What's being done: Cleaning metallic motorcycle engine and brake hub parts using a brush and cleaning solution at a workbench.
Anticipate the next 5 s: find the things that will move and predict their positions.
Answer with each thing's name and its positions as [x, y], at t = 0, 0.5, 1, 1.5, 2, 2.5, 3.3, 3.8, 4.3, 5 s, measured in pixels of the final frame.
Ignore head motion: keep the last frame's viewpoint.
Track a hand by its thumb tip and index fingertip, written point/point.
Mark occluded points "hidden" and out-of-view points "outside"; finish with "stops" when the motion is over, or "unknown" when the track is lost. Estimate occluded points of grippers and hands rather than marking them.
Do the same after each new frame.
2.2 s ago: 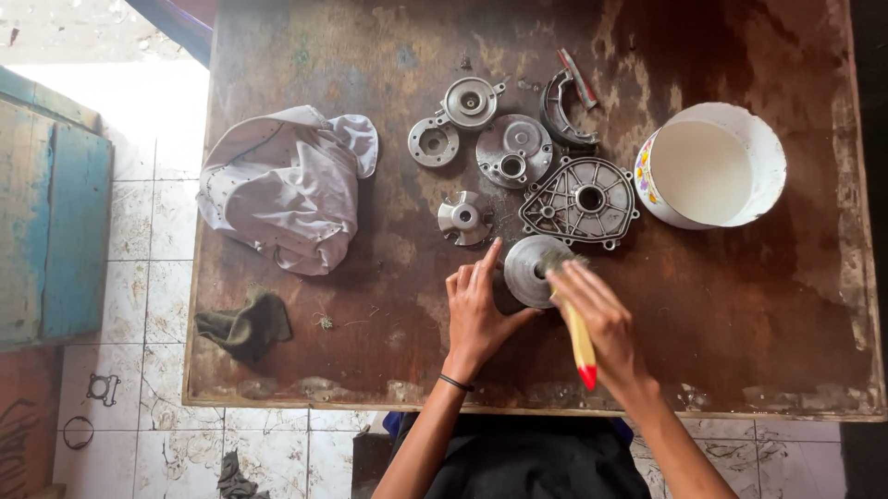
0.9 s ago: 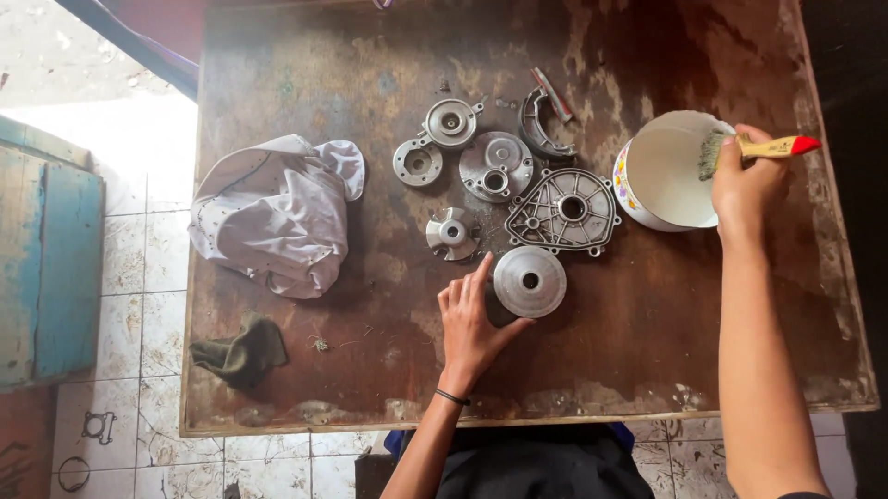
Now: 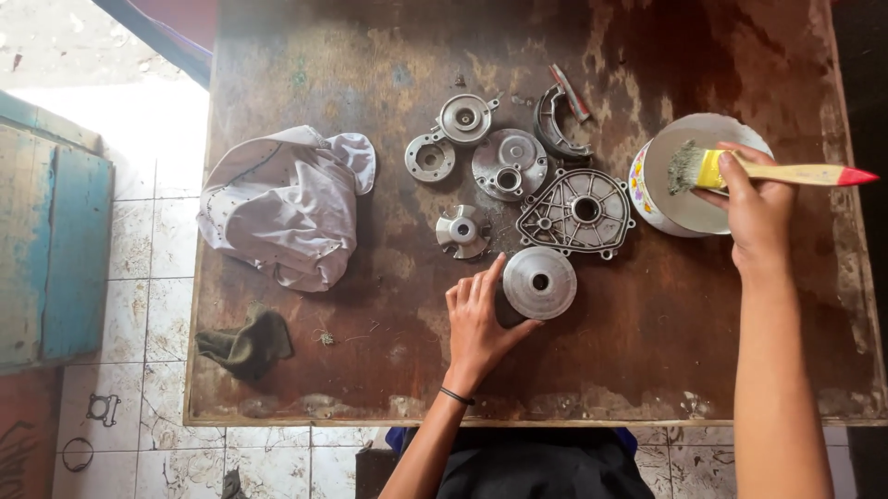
paintbrush with yellow wooden handle and red tip: [767, 172] [713, 185] [714, 162] [734, 159] [733, 177] [706, 242] [524, 334] [563, 343] [577, 349] [559, 349]
left hand: [538, 325]/[499, 256] [538, 324]/[498, 258] [538, 324]/[500, 257] [538, 324]/[498, 258] [534, 324]/[499, 259] [536, 324]/[500, 262] [511, 320]/[485, 248] [527, 325]/[491, 253] [531, 321]/[492, 251] [533, 319]/[498, 253]
right hand: [724, 155]/[716, 144] [682, 173]/[688, 160] [685, 166]/[687, 159] [692, 164]/[691, 159] [695, 177]/[692, 167] [672, 226]/[679, 201] [517, 322]/[516, 287] [529, 333]/[530, 308] [558, 325]/[559, 303] [549, 317]/[549, 298]

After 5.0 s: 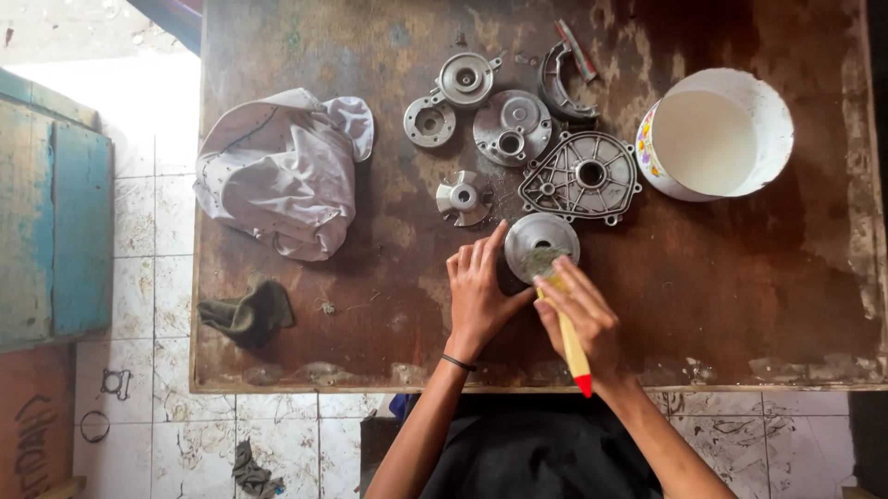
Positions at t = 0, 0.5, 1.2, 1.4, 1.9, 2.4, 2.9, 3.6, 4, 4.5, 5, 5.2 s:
paintbrush with yellow wooden handle and red tip: [563, 320] [571, 276] [553, 299] [565, 286] [582, 308] [579, 340] [593, 293] [556, 299] [563, 274] [549, 302] [560, 298] [568, 297]
right hand: [553, 288]/[553, 269] [542, 260]/[543, 239] [539, 267]/[540, 242] [545, 267]/[545, 245] [551, 298]/[546, 277] [563, 312]/[560, 291] [572, 273]/[571, 252] [537, 269]/[538, 246] [532, 269]/[530, 246] [528, 294]/[518, 274] [541, 282]/[533, 262] [534, 296]/[532, 272]

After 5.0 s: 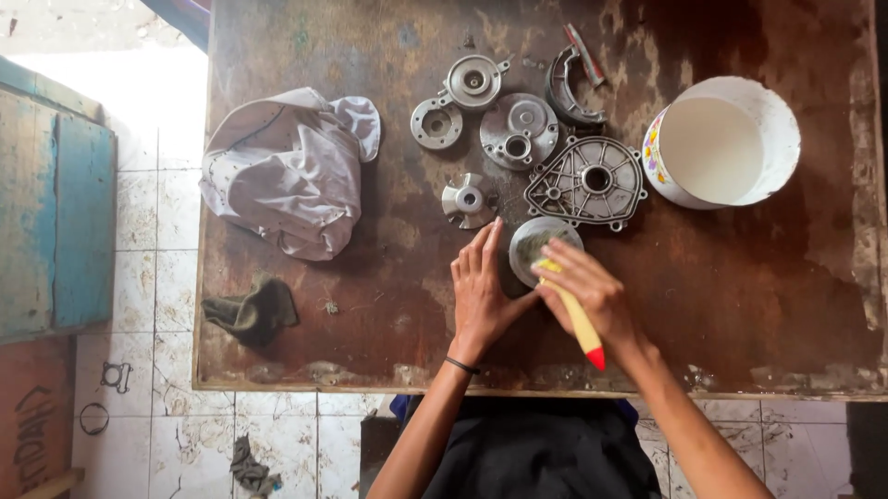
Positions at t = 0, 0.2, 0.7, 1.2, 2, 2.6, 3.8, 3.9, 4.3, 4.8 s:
paintbrush with yellow wooden handle and red tip: [566, 301] [574, 300] [588, 293] [641, 272] [648, 272] [642, 285] [602, 231] [578, 254] [583, 235] [593, 256]
left hand: [542, 291]/[494, 219] [537, 293]/[495, 220] [538, 295]/[500, 222] [541, 295]/[502, 224] [541, 295]/[508, 230] [540, 298]/[511, 232] [543, 295]/[503, 223] stops
right hand: [547, 285]/[540, 264] [540, 298]/[539, 275] [559, 293]/[570, 256] [605, 268]/[600, 247] [620, 262]/[615, 247] [626, 267]/[619, 253] [570, 225]/[563, 210] [551, 244]/[540, 232] [546, 246]/[537, 237] [562, 252]/[551, 242]

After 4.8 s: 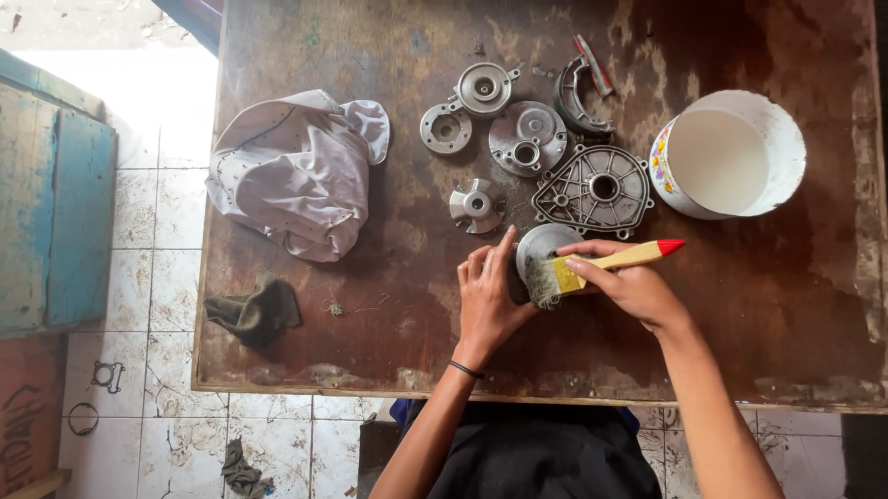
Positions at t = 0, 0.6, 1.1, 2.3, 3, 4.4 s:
paintbrush with yellow wooden handle and red tip: [602, 265] [630, 255] [657, 278] [660, 290] [643, 298] [653, 267]
left hand: [539, 305]/[509, 229] [549, 307]/[511, 234] [547, 306]/[515, 236] [545, 312]/[546, 269] [527, 315]/[521, 266] [552, 300]/[542, 224]
right hand: [571, 260]/[560, 251] [594, 247]/[587, 238] [632, 257]/[629, 246] [627, 274]/[618, 264] [625, 274]/[615, 265] [619, 257]/[610, 245]

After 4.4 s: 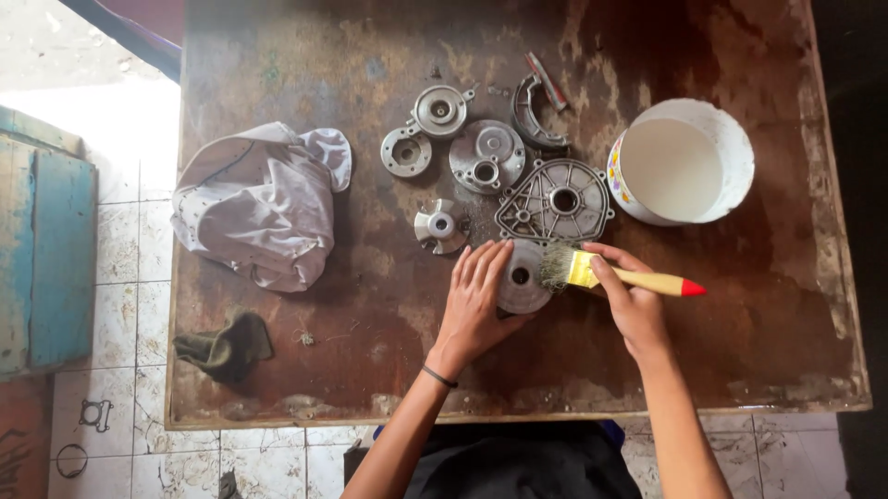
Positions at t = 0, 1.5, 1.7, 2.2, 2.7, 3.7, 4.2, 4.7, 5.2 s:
paintbrush with yellow wooden handle and red tip: [620, 277] [589, 306] [616, 284] [592, 295] [588, 304] [590, 294] [585, 298] [580, 297] [593, 276]
right hand: [587, 269]/[578, 257] [558, 303]/[545, 294] [595, 269]/[583, 257] [567, 286]/[554, 274] [560, 301]/[545, 290] [564, 282]/[552, 270] [557, 284]/[549, 268] [551, 287]/[540, 275] [568, 260]/[557, 248]

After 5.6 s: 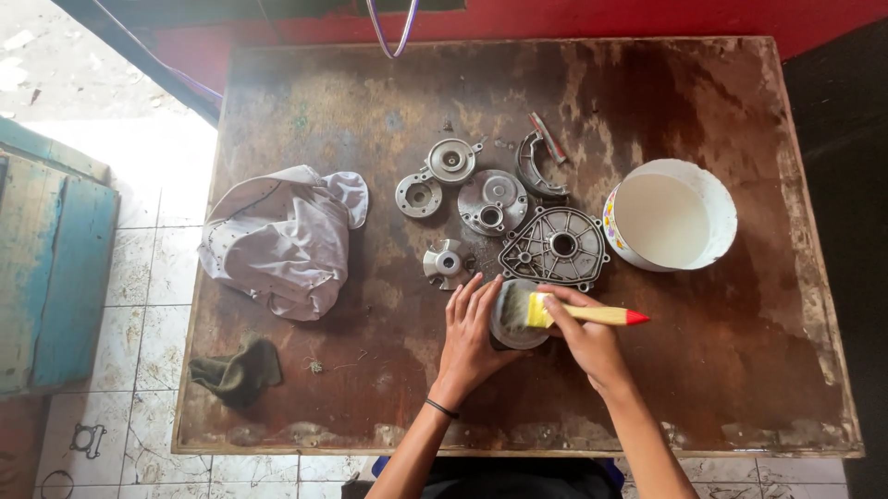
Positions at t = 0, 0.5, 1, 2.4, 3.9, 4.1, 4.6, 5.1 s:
paintbrush with yellow wooden handle and red tip: [573, 313] [552, 317] [559, 318] [614, 328] [544, 353] [575, 340] [551, 370] [610, 348]
left hand: [529, 352]/[496, 277] [526, 346]/[498, 278] [528, 354]/[497, 278] [527, 353]/[499, 277] [512, 345]/[495, 275] [523, 353]/[495, 275] stops
right hand: [547, 300]/[538, 291] [523, 311]/[515, 304] [529, 308]/[522, 300] [590, 314]/[581, 302] [520, 338]/[518, 328] [552, 319]/[550, 306] [525, 354]/[522, 337] [578, 335]/[578, 310]

